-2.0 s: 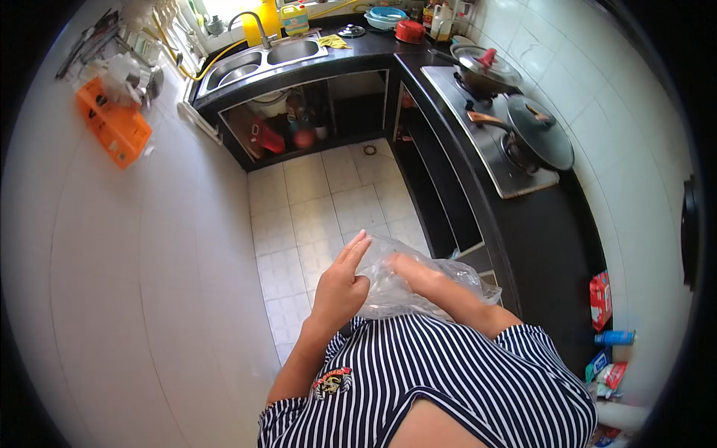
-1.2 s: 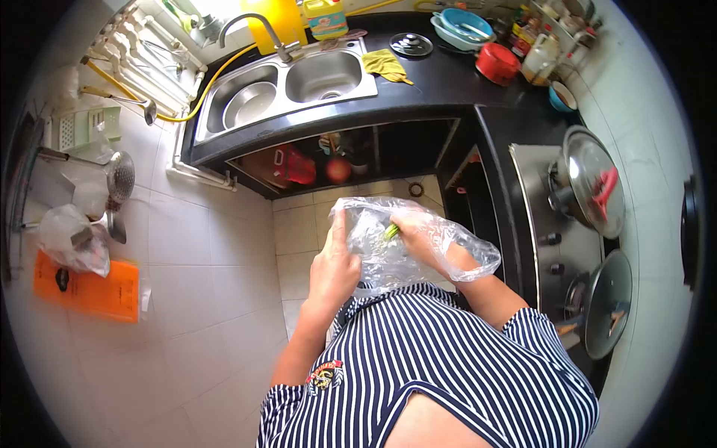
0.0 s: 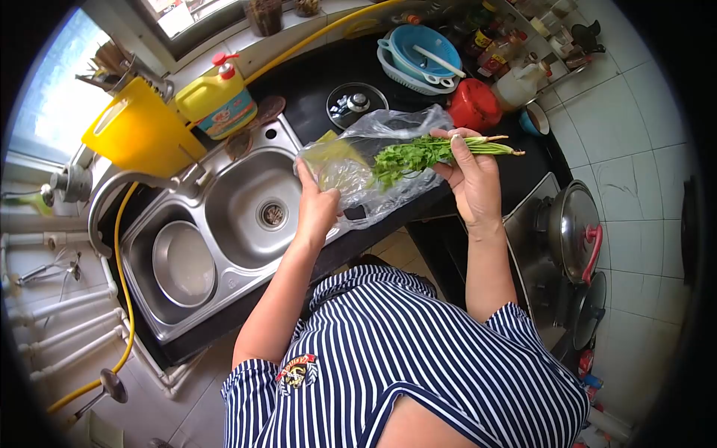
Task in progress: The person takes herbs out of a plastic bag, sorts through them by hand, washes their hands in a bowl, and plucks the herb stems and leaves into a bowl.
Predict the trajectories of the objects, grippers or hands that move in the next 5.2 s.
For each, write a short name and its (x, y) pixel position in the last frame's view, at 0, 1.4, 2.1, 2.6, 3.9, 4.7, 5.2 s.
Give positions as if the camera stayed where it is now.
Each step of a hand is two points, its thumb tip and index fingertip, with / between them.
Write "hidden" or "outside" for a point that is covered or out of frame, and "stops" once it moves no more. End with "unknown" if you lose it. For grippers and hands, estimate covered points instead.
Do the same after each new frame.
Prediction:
clear plastic bag: (367, 170) (362, 187) (409, 155) stops
bunch of green herbs: (431, 153) (472, 156) (298, 191) (209, 256) (235, 259) (244, 243) (245, 236)
left hand: (334, 192)/(295, 156) (341, 162)/(314, 126) (238, 166)/(262, 161) (184, 253)/(202, 236) (162, 238)/(171, 226) (166, 249)/(167, 241) (165, 251)/(169, 243)
right hand: (458, 138)/(451, 132) (517, 133)/(506, 119) (327, 160)/(314, 159) (216, 241)/(202, 230) (239, 201)/(211, 214) (241, 186)/(220, 194) (246, 186)/(235, 195)

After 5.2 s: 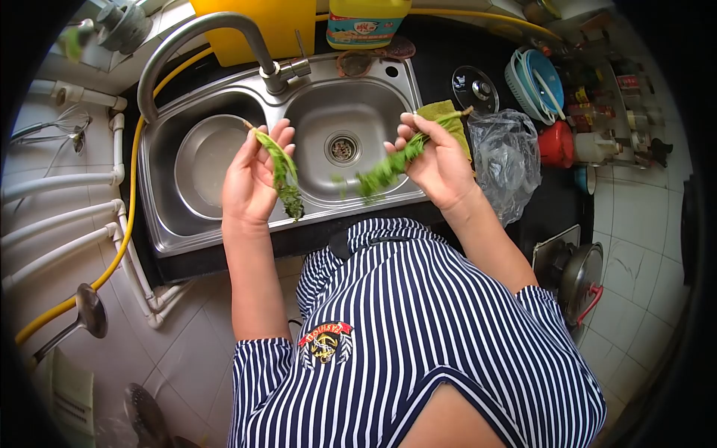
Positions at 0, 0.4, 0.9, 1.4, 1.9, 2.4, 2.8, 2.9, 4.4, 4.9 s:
bunch of green herbs: (394, 165) (383, 169) (436, 158) (431, 168) (437, 174) (432, 177) (432, 179) (432, 180) (439, 170) (435, 169)
left hand: (248, 137)/(264, 129) (335, 102)/(357, 97) (256, 124)/(339, 119) (266, 136)/(342, 128) (287, 154)/(296, 138) (326, 182)/(342, 171) (332, 194)/(349, 181) (336, 197)/(348, 183) (335, 160)/(340, 137) (327, 152)/(339, 142)
right hand: (423, 116)/(403, 117) (353, 133)/(346, 141) (451, 112)/(428, 109) (452, 127)/(428, 122) (462, 127)/(439, 122) (454, 128)/(432, 129) (448, 125)/(427, 127) (445, 125)/(425, 127) (461, 116)/(445, 118) (450, 119)/(433, 124)

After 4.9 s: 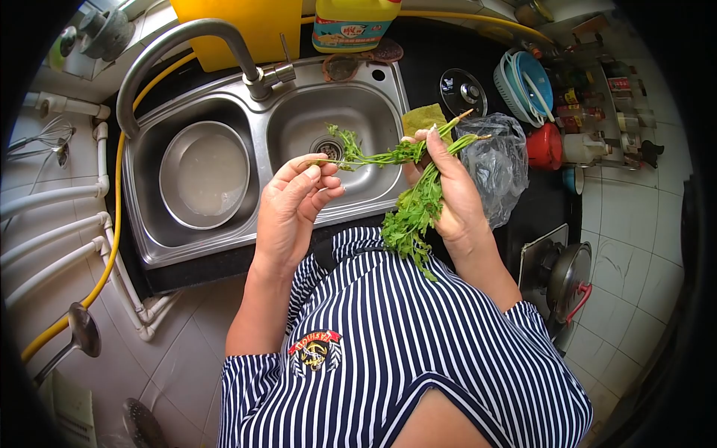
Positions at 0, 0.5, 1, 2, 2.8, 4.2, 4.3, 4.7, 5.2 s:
left hand: (311, 168)/(323, 157) (305, 166)/(315, 162) (315, 178)/(328, 171) (322, 174)/(327, 171) (338, 205)/(347, 207) (311, 187)/(315, 192) (291, 175)/(295, 180) (307, 184)/(320, 178) (361, 189)/(367, 193)
right hand: (438, 131)/(421, 137) (440, 132)/(422, 137) (444, 131)/(428, 132) (453, 127)/(436, 128) (404, 139)/(390, 149) (397, 153)/(395, 156) (403, 147)/(400, 150) (404, 138)/(401, 141) (400, 155)/(396, 154)

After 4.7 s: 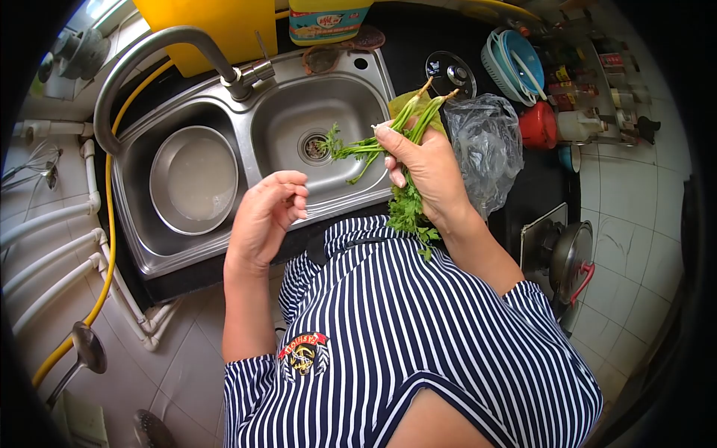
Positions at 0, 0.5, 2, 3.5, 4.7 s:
bunch of green herbs: (401, 166) (405, 163) (404, 161) (413, 150) (402, 186)
left hand: (289, 184)/(302, 176) (343, 184)/(350, 188) (336, 180)/(340, 182) (374, 164)/(380, 157) (369, 183)/(373, 186)
right hand: (384, 128)/(381, 131) (379, 146)/(376, 145) (390, 126)/(375, 138) (419, 133)/(412, 122) (377, 157)/(367, 149)

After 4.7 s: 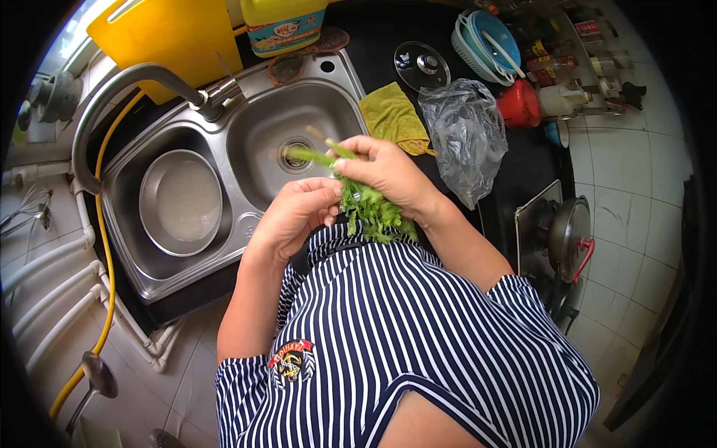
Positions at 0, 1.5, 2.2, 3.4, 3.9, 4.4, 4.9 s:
bunch of green herbs: (361, 193) (416, 178) (411, 150) stops
small clump of wilted herb scraps: hidden (278, 195) (469, 305) (485, 417) hidden hidden hidden
left hand: (337, 190)/(341, 193) (271, 182)/(292, 174) (478, 290)/(483, 296) (501, 414)/(505, 409) (510, 382)/(512, 376) (471, 393)/(473, 386) (427, 400)/(423, 394)
right hand: (339, 164)/(330, 157) (434, 143)/(427, 139) (453, 346)/(456, 340) (487, 418)/(488, 415) (461, 405)/(457, 403) (482, 367)/(479, 366) (471, 365)/(467, 363)

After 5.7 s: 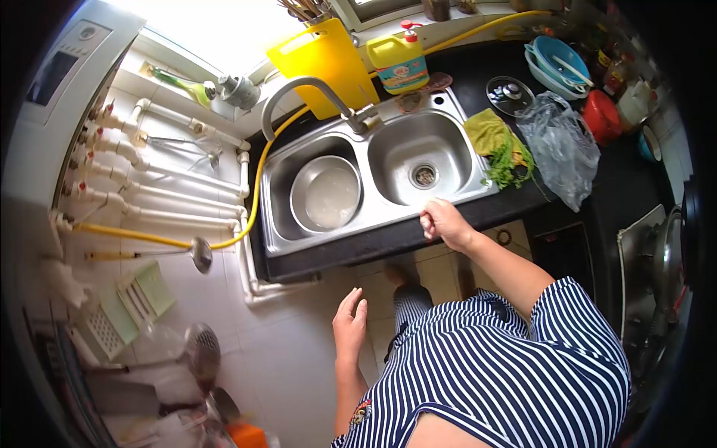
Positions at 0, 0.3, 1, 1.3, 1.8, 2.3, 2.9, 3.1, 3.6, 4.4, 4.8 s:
left hand: (364, 300)/(359, 288) (316, 241)/(317, 233) (301, 200)/(308, 200) (305, 200)/(313, 202) (310, 211)/(321, 215) (310, 185)/(322, 182) (307, 180)/(319, 178) (304, 173)/(322, 174) (291, 177)/(303, 178) (301, 157)/(301, 166) (305, 182)/(306, 185)
right hand: (424, 206)/(422, 214) (358, 182)/(359, 199) (329, 193)/(328, 195) (340, 173)/(339, 180) (330, 186)/(333, 191) (310, 183)/(311, 182) (292, 194)/(294, 201) (291, 177)/(293, 176) (295, 180)/(307, 169) (302, 174)/(305, 171) (309, 196)/(302, 190)

